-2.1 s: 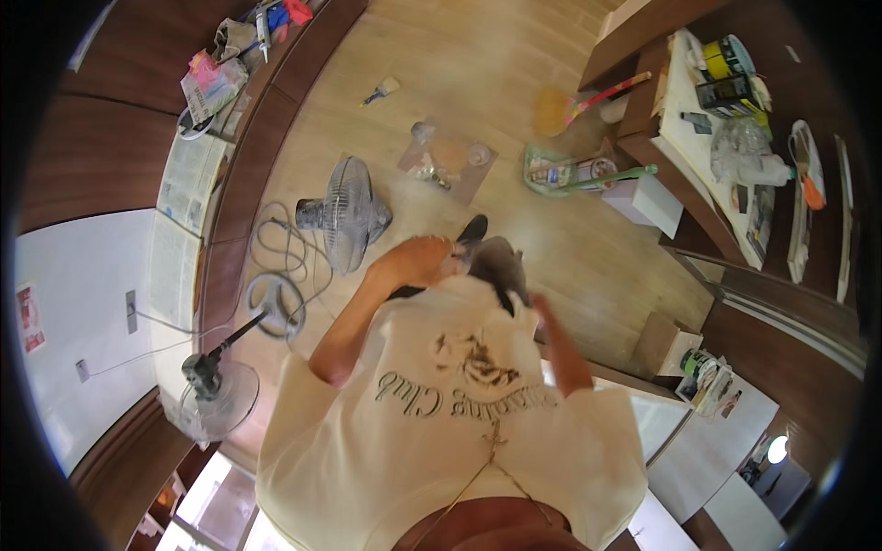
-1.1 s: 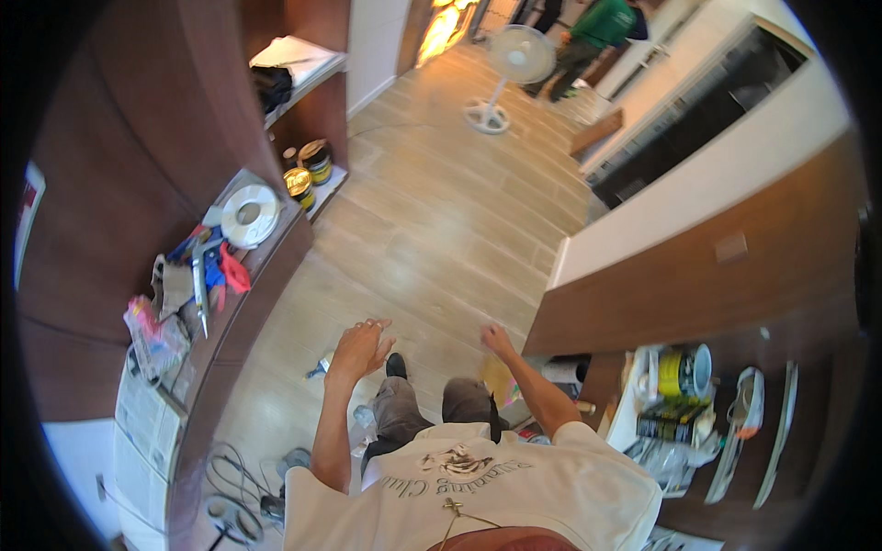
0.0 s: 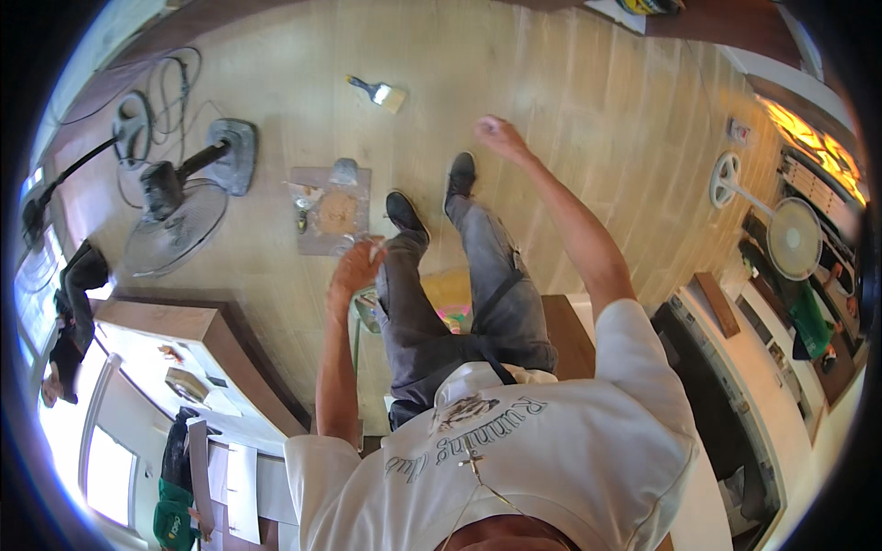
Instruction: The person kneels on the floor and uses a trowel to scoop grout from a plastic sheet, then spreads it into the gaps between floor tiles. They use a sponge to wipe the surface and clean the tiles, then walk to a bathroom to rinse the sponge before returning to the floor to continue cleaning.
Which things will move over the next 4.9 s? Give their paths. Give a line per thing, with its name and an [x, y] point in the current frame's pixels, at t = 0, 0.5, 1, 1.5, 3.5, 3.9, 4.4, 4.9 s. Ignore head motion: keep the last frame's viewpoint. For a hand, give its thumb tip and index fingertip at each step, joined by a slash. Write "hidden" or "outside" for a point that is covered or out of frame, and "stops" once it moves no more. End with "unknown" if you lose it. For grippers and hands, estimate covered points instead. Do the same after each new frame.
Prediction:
paintbrush with blue and yellow handle: [379, 92] [379, 92] [364, 105] [366, 103] [473, 230] [448, 255] [421, 246] [419, 331]
left hand: [380, 249]/[377, 239] [393, 158]/[391, 153] [370, 199]/[378, 197] [370, 234]/[375, 229] [347, 104]/[341, 94] [346, 101]/[339, 93] [352, 105]/[344, 90] [350, 109]/[344, 88]
right hand: [474, 129]/[477, 123] [429, 107]/[431, 96] [383, 93]/[374, 71] [388, 94]/[371, 69] [466, 219]/[467, 216] [443, 246]/[441, 245] [410, 244]/[410, 246] [421, 319]/[420, 319]

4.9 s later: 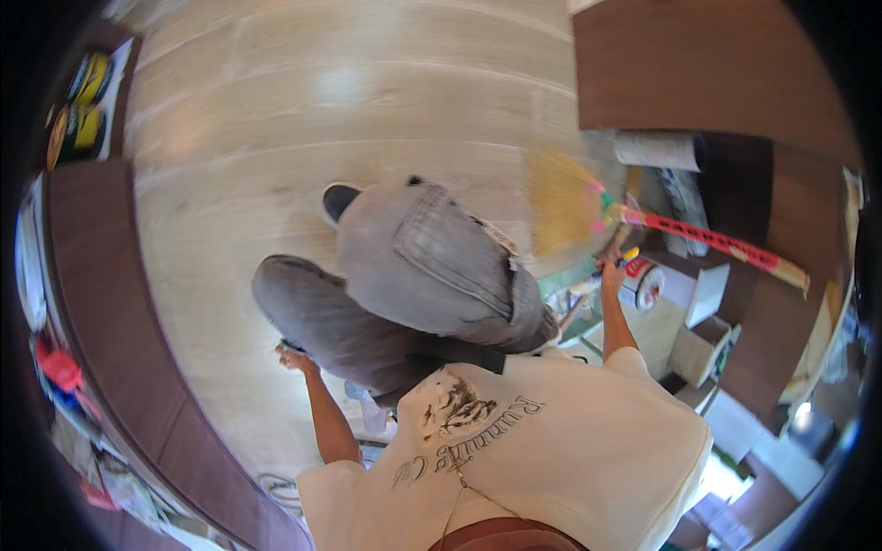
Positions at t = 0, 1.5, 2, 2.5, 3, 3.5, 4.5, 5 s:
paintbrush with blue and yellow handle: [619, 260] [639, 284] [656, 279] [571, 227] [580, 229] stops
straw broom with red handle: [626, 215] [612, 287] [640, 252] [635, 228] stops
left hand: [297, 338]/[272, 346] [292, 333]/[261, 343] [282, 337]/[258, 343] [282, 335]/[258, 344] [287, 339]/[264, 345] [300, 332]/[277, 331] [276, 335]/[256, 340] [276, 332]/[255, 338]
right hand: [602, 252]/[602, 250] [623, 270]/[615, 285] [668, 265]/[655, 264] [578, 209]/[571, 213] [590, 171]/[595, 163] [361, 419]/[341, 343] [263, 382]/[296, 317] [296, 320]/[294, 310]

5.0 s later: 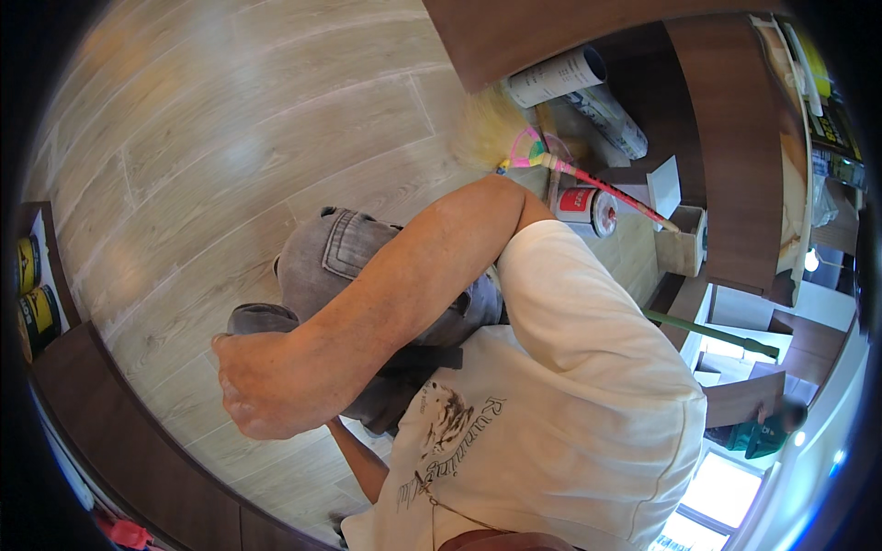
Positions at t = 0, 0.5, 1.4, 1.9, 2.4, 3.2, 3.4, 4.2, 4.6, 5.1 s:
wide putty knife with black and yellow handle: hidden hidden [437, 516] [437, 516] [429, 456] [451, 493] [455, 503] [455, 504] [463, 500] [474, 494]
flat gray scraper blade: hidden hidden [395, 506] [395, 506] [373, 458] [419, 490] [427, 485] [417, 481] [412, 460] [416, 455]
left hand: [288, 404]/[274, 418] [288, 403]/[273, 419] [314, 366]/[297, 386] [359, 439]/[356, 442] [448, 415]/[453, 422] [458, 445]/[459, 444] [458, 455]/[456, 453] [466, 482]/[463, 476] [475, 483]/[473, 475] [480, 468]/[481, 461]
right hand: [272, 409]/[266, 402] [277, 403]/[274, 403] [293, 448]/[278, 465] [307, 439]/[306, 444] [351, 407]/[359, 430] [388, 452]/[398, 457] [390, 448]/[405, 453] [392, 440]/[405, 447] [384, 416]/[392, 421] [379, 408]/[385, 408]

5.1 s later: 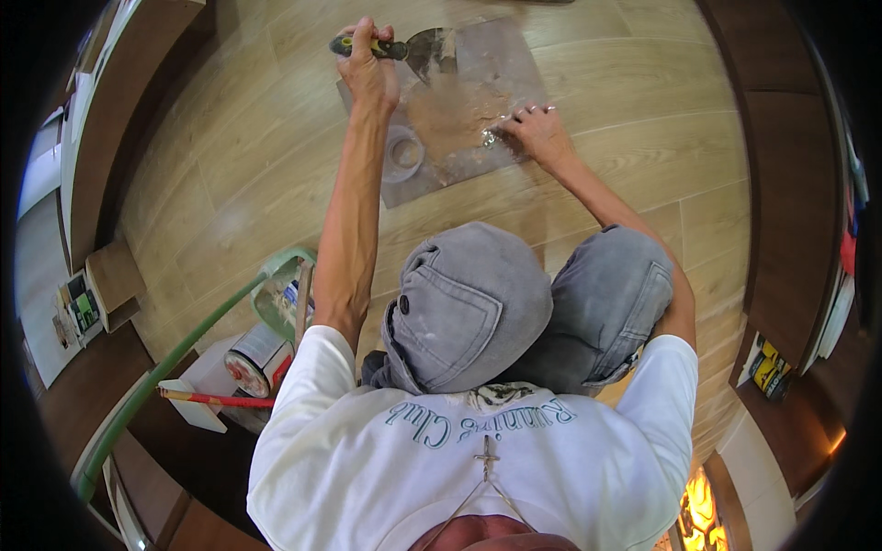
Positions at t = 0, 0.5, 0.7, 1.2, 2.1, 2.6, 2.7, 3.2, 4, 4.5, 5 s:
wide putty knife with black and yellow handle: [405, 51] [405, 57] [407, 67] [408, 63] [364, 78] [397, 99] [413, 89] [420, 81] [378, 89] [363, 94] [531, 128]
flat gray scraper blade: [506, 132] [504, 133] [505, 118] [516, 129] [498, 131] [540, 142] [550, 146] [509, 141] [508, 71] [503, 74] [652, 225]
left hand: [363, 22]/[360, 34] [354, 32]/[375, 38] [366, 36]/[388, 45] [355, 55]/[356, 58] [335, 76]/[338, 74] [355, 87]/[348, 74] [352, 87]/[344, 76] [357, 84]/[351, 77] [339, 76]/[347, 77] [352, 70]/[363, 70] [406, 53]/[425, 53]
right hand: [514, 133]/[503, 126] [516, 129]/[507, 122] [520, 119]/[515, 108] [512, 118]/[507, 111] [485, 117]/[483, 114] [529, 112]/[531, 109] [525, 116]/[525, 111] [493, 122]/[493, 123] [518, 72]/[506, 54] [542, 84]/[515, 68] [621, 144]/[600, 118]

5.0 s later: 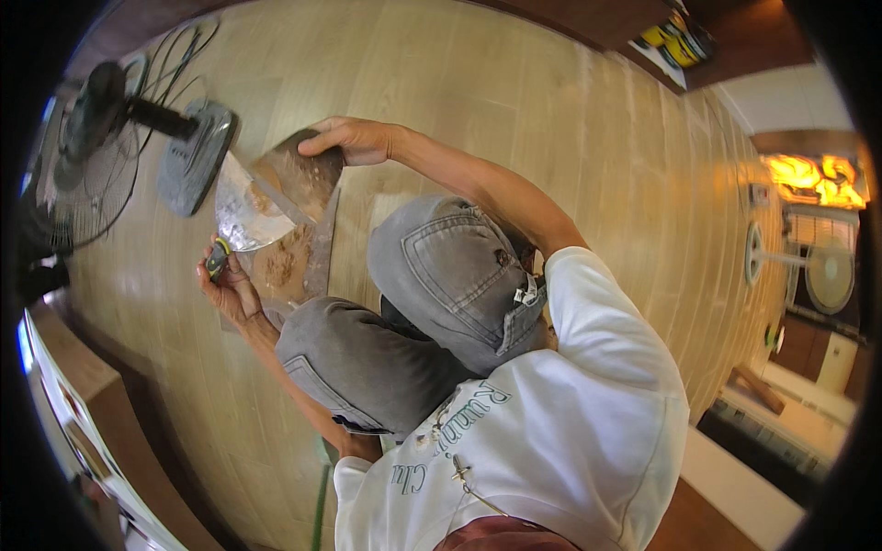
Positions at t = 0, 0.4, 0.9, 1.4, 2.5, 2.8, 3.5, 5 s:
wide putty knife with black and yellow handle: [229, 240] [277, 151] [411, 106] [440, 151] [509, 130] [486, 118] [486, 108] [496, 106]
flat gray scraper blade: [303, 172] [384, 149] [425, 147] [463, 179] [566, 148] [566, 149] [561, 155] [563, 172]
left hand: [197, 274]/[202, 261] [233, 181]/[246, 169] [362, 129]/[364, 123] [424, 179]/[423, 160] [505, 126]/[495, 135] [480, 114]/[472, 125] [481, 106]/[468, 123] [487, 107]/[472, 124]
right hand: [298, 150]/[284, 156] [382, 137]/[377, 133] [429, 120]/[424, 103] [473, 155]/[465, 148] [581, 153]/[565, 147] [578, 158]/[560, 150] [574, 160]/[558, 152] [572, 178]/[555, 170]

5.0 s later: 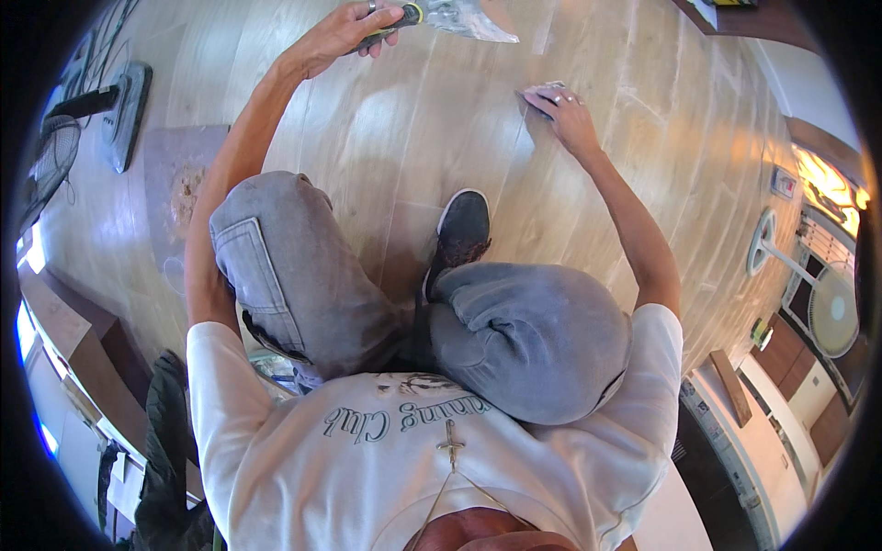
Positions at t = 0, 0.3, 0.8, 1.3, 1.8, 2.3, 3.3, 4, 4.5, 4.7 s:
wide putty knife with black and yellow handle: [420, 12] [425, 9] [438, 26] [449, 40] [450, 58] [434, 44] [441, 36] [448, 35] [449, 40] [445, 34]
flat gray scraper blade: [539, 98] [547, 60] [572, 102] [564, 97] [543, 107] [534, 114] [533, 110] [530, 117] [521, 156] [533, 119]
left hand: [401, 15]/[391, 38] [404, 9]/[398, 34] [422, 19]/[411, 46] [436, 33]/[428, 55] [444, 52]/[434, 65] [427, 44]/[420, 55] [426, 37]/[418, 51] stops
right hand: [550, 108]/[528, 95] [558, 73]/[541, 59] [575, 107]/[567, 93] [567, 108]/[554, 81] [563, 112]/[537, 100] [550, 122]/[530, 109] [542, 123]/[523, 108] [542, 132]/[523, 117] [531, 166]/[511, 151] [541, 132]/[524, 114]

